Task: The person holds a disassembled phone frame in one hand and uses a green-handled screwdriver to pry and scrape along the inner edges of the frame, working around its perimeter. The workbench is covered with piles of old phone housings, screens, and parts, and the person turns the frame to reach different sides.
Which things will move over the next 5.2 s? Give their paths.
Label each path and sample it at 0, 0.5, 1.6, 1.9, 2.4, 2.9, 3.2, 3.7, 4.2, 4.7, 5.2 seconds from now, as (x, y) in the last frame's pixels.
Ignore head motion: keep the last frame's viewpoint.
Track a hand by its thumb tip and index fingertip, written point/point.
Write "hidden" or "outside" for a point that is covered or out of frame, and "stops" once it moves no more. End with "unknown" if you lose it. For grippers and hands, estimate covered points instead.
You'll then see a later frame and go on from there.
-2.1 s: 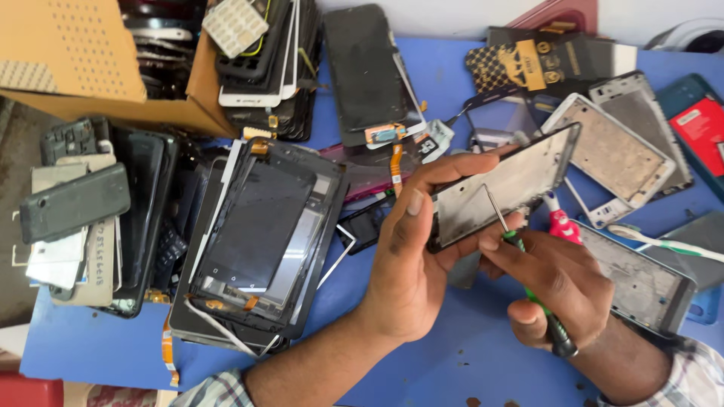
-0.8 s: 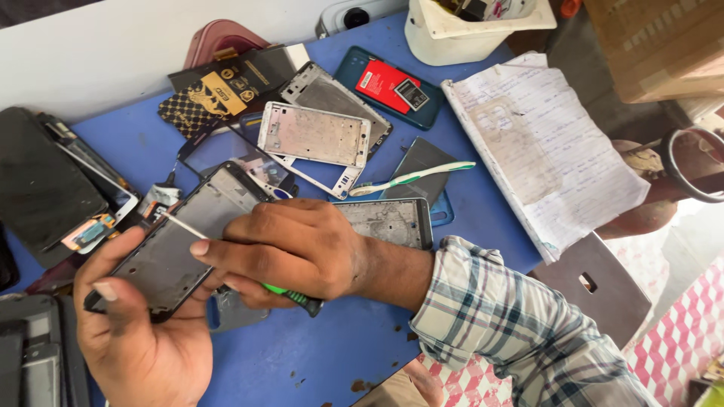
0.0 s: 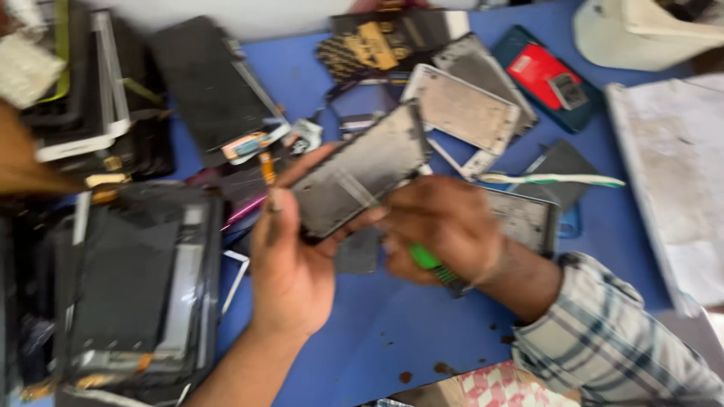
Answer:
black phone frame with silver plate: (353, 175) (353, 173) (352, 175) (359, 169) (373, 177) (369, 169) (368, 168) (365, 167) (359, 169) (356, 168) (377, 162)
green-handled screwdriver: (419, 251) (444, 223) (452, 213) (463, 207) (445, 198) (442, 190) (441, 189) (437, 189) (431, 190) stops
left hand: (268, 194)/(320, 153) (257, 189)/(318, 150) (251, 194)/(323, 149) (238, 193)/(325, 160) (183, 218)/(334, 155) (162, 225)/(334, 139) (167, 226)/(337, 148) (177, 219)/(334, 157) (175, 221)/(326, 171) (178, 220)/(324, 174) (153, 222)/(347, 150)
right hand: (394, 219)/(391, 210) (418, 193)/(428, 173) (430, 181)/(457, 160) (441, 184)/(468, 151) (423, 177)/(436, 142) (419, 168)/(424, 140) (420, 167)/(422, 138) (415, 166)/(414, 134) (409, 164)/(408, 138) (406, 161)/(406, 138) (409, 150)/(405, 135)

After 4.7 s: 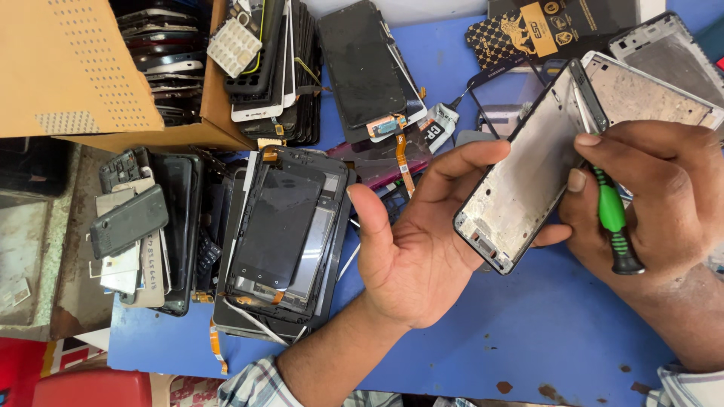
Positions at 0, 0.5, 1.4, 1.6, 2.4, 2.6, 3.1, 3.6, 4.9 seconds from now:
black phone frame with silver plate: (528, 167) (559, 163) (560, 167) (561, 168) (534, 153) (527, 152) (511, 155) (506, 160) (518, 161)
green-handled screwdriver: (610, 205) (616, 202) (612, 202) (610, 203) (594, 188) (592, 188) (580, 196) (586, 199) (560, 264)
left hand: (347, 193)/(489, 169) (332, 192)/(526, 146) (320, 211)/(540, 145) (322, 210)/(540, 148) (370, 195)/(492, 155) (390, 194)/(488, 162) (434, 166)/(477, 142) (427, 164)/(469, 143) (418, 172)/(475, 145)
right hand: (583, 166)/(596, 140) (591, 154)/(597, 137) (588, 158)/(589, 137) (583, 156)/(585, 134) (571, 154)/(568, 132) (570, 157)/(559, 131) (555, 167)/(546, 141) (555, 169)/(578, 139) (520, 219)/(529, 215)

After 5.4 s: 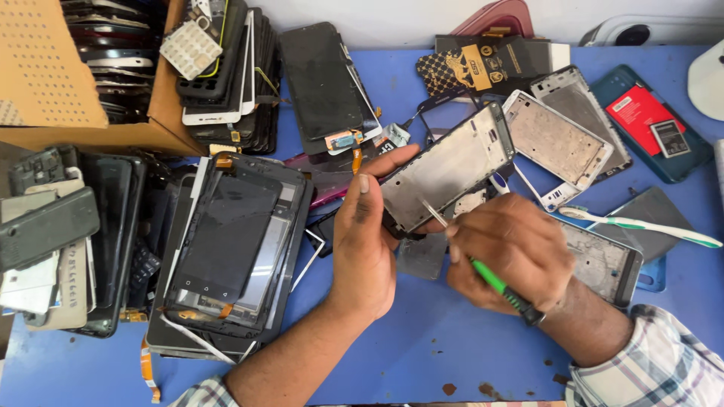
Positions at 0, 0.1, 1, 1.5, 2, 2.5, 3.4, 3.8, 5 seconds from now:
black phone frame with silver plate: (446, 168) (447, 169) (436, 152) (437, 160) (433, 171) (403, 181) (386, 165) (412, 171) (411, 181)
green-handled screwdriver: (484, 271) (489, 271) (489, 274) (518, 257) (545, 246) (536, 246) (495, 255) (495, 242) (509, 261)
left hand: (361, 178)/(412, 156) (361, 179)/(411, 154) (355, 181)/(407, 152) (357, 185)/(408, 160) (351, 188)/(400, 170) (313, 190)/(371, 168) (352, 200)/(365, 160) (392, 207)/(399, 148) (400, 211)/(398, 170)
right hand: (454, 238)/(459, 235) (463, 232)/(471, 231) (458, 243)/(461, 240) (486, 224)/(491, 220) (513, 207)/(518, 209) (504, 216)/(505, 212) (475, 223)/(479, 215) (468, 222)/(473, 210) (471, 224)/(476, 217)

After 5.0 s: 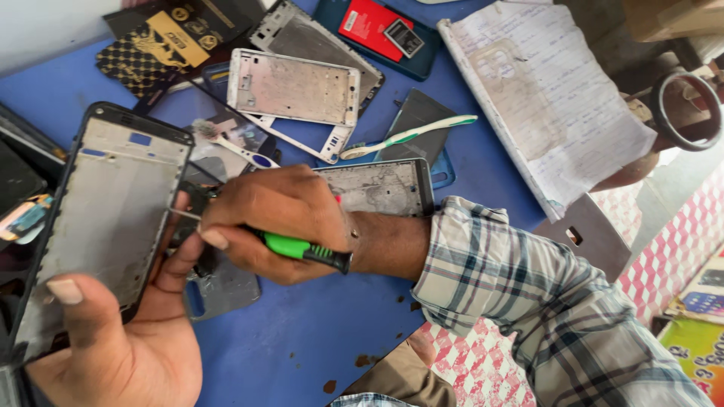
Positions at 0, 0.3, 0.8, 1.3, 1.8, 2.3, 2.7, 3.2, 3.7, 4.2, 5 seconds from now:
black phone frame with silver plate: (107, 226) (109, 216) (127, 210) (143, 199) (145, 191) (141, 192) (171, 171) (156, 166) (150, 169) (132, 177) (119, 175)
green-handled screwdriver: (283, 244) (286, 232) (304, 231) (297, 250) (334, 207) (312, 223) (351, 187) (330, 199) (353, 190) (317, 214) (292, 245)
left hand: (75, 287)/(104, 214) (66, 277)/(104, 219) (81, 271)/(125, 229) (101, 260)/(130, 217) (92, 252)/(144, 206) (54, 252)/(130, 203) (116, 224)/(178, 194) (97, 226)/(168, 187) (72, 225)/(162, 173) (57, 236)/(154, 177) (57, 259)/(139, 188)
right hand: (216, 232)/(217, 223) (225, 217)/(226, 212) (237, 227)/(233, 206) (231, 240)/(235, 223) (271, 184)/(280, 192) (229, 200)/(260, 205) (286, 175)/(292, 180) (260, 190)/(276, 193) (301, 176)/(314, 182) (243, 199)/(266, 195) (226, 233)/(231, 223)

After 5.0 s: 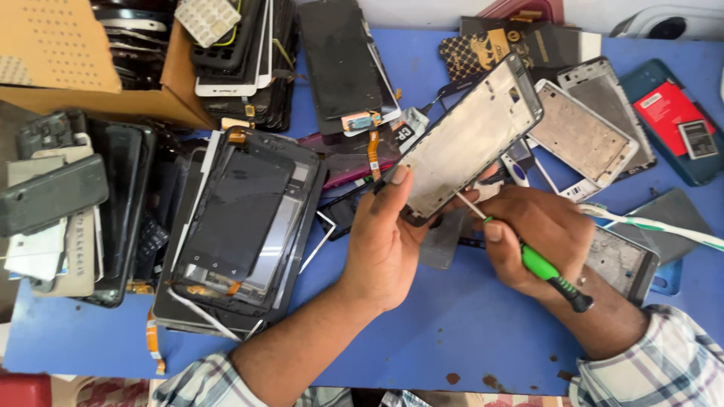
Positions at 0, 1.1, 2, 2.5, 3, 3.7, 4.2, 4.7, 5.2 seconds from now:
black phone frame with silver plate: (466, 138) (422, 180) (404, 168) (407, 172) (408, 176) (406, 175) (407, 186) (426, 209) (416, 196)
green-handled screwdriver: (534, 261) (532, 253) (533, 261) (546, 253) (548, 254) (536, 251) (536, 254) (565, 255) (573, 248)
left hand: (401, 168)/(455, 151) (438, 182)/(438, 163) (397, 162)/(416, 126) (404, 168)/(419, 129) (410, 175)/(422, 140) (428, 186)/(421, 139) (440, 193)/(428, 143) (456, 212)/(450, 163) (435, 199)/(438, 157)
right hand: (490, 218)/(484, 212) (474, 212)/(502, 189) (495, 202)/(496, 210) (505, 194)/(515, 191) (506, 192)/(518, 188) (492, 196)/(517, 181) (493, 195)/(516, 186) (540, 207)/(507, 193) (556, 201)/(505, 201)

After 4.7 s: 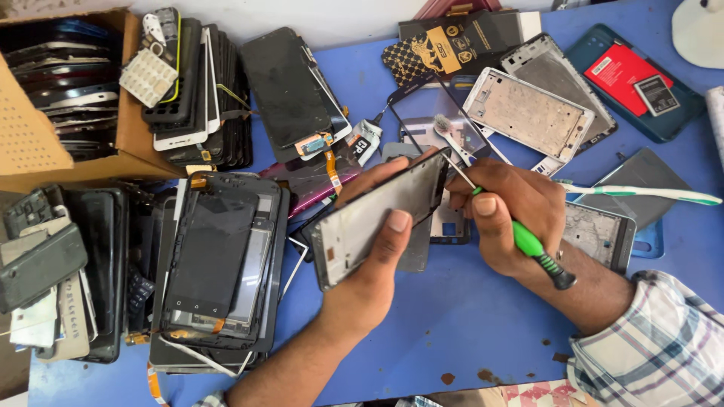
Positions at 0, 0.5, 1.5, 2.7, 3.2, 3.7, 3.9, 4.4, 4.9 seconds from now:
black phone frame with silver plate: (379, 217) (370, 205) (362, 200) (374, 187) (353, 189) (352, 192) (352, 193) (349, 191) (346, 190)
green-handled screwdriver: (523, 237) (531, 228) (517, 246) (512, 250) (500, 274) (510, 274) (508, 270) (505, 269) (501, 270)
left hand: (404, 216)/(397, 168) (383, 206)/(388, 163) (374, 198)/(377, 157) (370, 190)/(386, 147) (352, 188)/(362, 143) (351, 194)/(365, 148) (352, 193)/(363, 148) (348, 191)/(359, 146) (346, 189)/(355, 144)
right hand: (485, 196)/(462, 185) (500, 187)/(464, 192) (483, 192)/(473, 191) (474, 191)/(467, 194) (457, 219)/(458, 216) (471, 216)/(467, 216) (468, 210)/(465, 213) (465, 210)/(461, 210) (460, 214)/(458, 213)

